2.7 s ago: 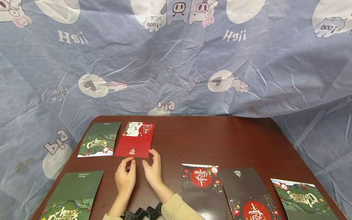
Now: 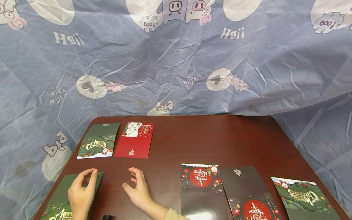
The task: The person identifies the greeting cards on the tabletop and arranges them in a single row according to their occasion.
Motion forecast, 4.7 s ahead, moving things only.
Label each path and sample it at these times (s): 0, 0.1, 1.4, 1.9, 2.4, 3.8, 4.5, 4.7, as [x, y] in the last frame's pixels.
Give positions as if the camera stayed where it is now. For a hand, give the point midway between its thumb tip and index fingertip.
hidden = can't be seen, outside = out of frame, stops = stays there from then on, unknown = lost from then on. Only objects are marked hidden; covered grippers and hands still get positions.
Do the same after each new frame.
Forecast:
green Merry Christmas card: [67, 199] [67, 199] [67, 199] [76, 197] [80, 198] [102, 187] [120, 177] [123, 174]
left hand: [98, 171] [97, 171] [66, 179] [58, 185] [58, 189] [82, 175] [102, 172] [105, 171]
right hand: [129, 177] [129, 177] [112, 197] [109, 199] [110, 199] [126, 181] [141, 171] [144, 168]

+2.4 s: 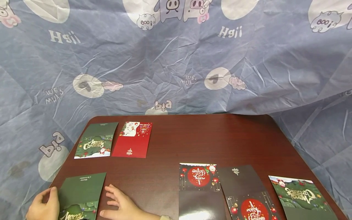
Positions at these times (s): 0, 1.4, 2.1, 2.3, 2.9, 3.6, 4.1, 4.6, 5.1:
green Merry Christmas card: [77, 199] [99, 188] [117, 177] [120, 174] [128, 168] [135, 160] [141, 155] [145, 152] [151, 149]
left hand: [55, 190] [80, 175] [99, 172] [102, 171] [110, 169] [117, 163] [123, 158] [129, 154] [137, 150]
right hand: [107, 200] [123, 181] [139, 171] [142, 168] [150, 162] [157, 157] [163, 152] [167, 149] [175, 146]

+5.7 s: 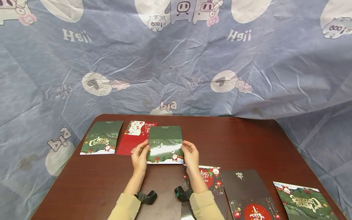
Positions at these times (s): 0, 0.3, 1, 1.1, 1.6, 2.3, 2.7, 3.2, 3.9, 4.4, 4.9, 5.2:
green Merry Christmas card: [166, 144] [167, 143] [172, 140] [172, 139] [171, 137] stops
left hand: [151, 144] [155, 143] [161, 141] [162, 141] [163, 140] [162, 139] [161, 140] [161, 142] [163, 148] [167, 154] [170, 160] [172, 165]
right hand: [186, 144] [187, 144] [190, 142] [190, 142] [189, 140] [189, 139] [191, 141] [192, 144] [195, 150] [198, 153] [202, 158] [205, 162]

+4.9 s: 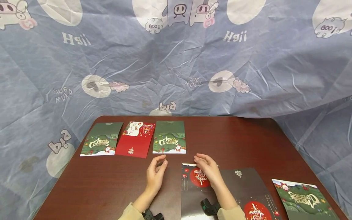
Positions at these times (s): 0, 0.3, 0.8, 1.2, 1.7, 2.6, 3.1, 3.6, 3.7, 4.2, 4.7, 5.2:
dark Christmas card with red circle: [202, 191] [202, 191] [202, 191] [202, 191] [202, 191] [201, 190] [201, 190] [201, 189] [202, 189] [202, 189] [203, 182] [199, 174]
left hand: [170, 160] [171, 164] [173, 168] [176, 174] [179, 178] [184, 184] [183, 184] [183, 183] [183, 183] [183, 183] [186, 183] [185, 175]
right hand: [201, 157] [204, 160] [209, 165] [215, 171] [223, 175] [227, 178] [226, 179] [227, 178] [228, 177] [226, 180] [227, 176] [224, 171]

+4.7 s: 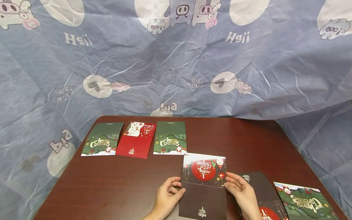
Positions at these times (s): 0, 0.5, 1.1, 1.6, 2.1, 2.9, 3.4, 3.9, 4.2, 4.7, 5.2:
dark Christmas card with red circle: [203, 185] [200, 177] [202, 162] [207, 154] [209, 150] [207, 144] [205, 139] stops
left hand: [187, 185] [185, 177] [186, 165] [193, 158] [195, 154] [195, 149] [195, 147] [196, 147] [196, 147] [198, 151] [203, 156]
right hand: [229, 178] [225, 174] [225, 163] [230, 159] [231, 153] [228, 146] [225, 142] [224, 140] [225, 141] [226, 145] [228, 147]

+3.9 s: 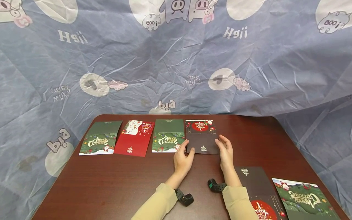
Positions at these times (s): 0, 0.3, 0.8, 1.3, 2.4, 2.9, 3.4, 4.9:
left hand: [195, 145] [194, 145] [196, 148] [201, 154] [209, 163] [218, 173] [221, 177] [240, 195]
right hand: [223, 138] [223, 139] [224, 142] [227, 144] [246, 159] [256, 167] [270, 174] [286, 185]

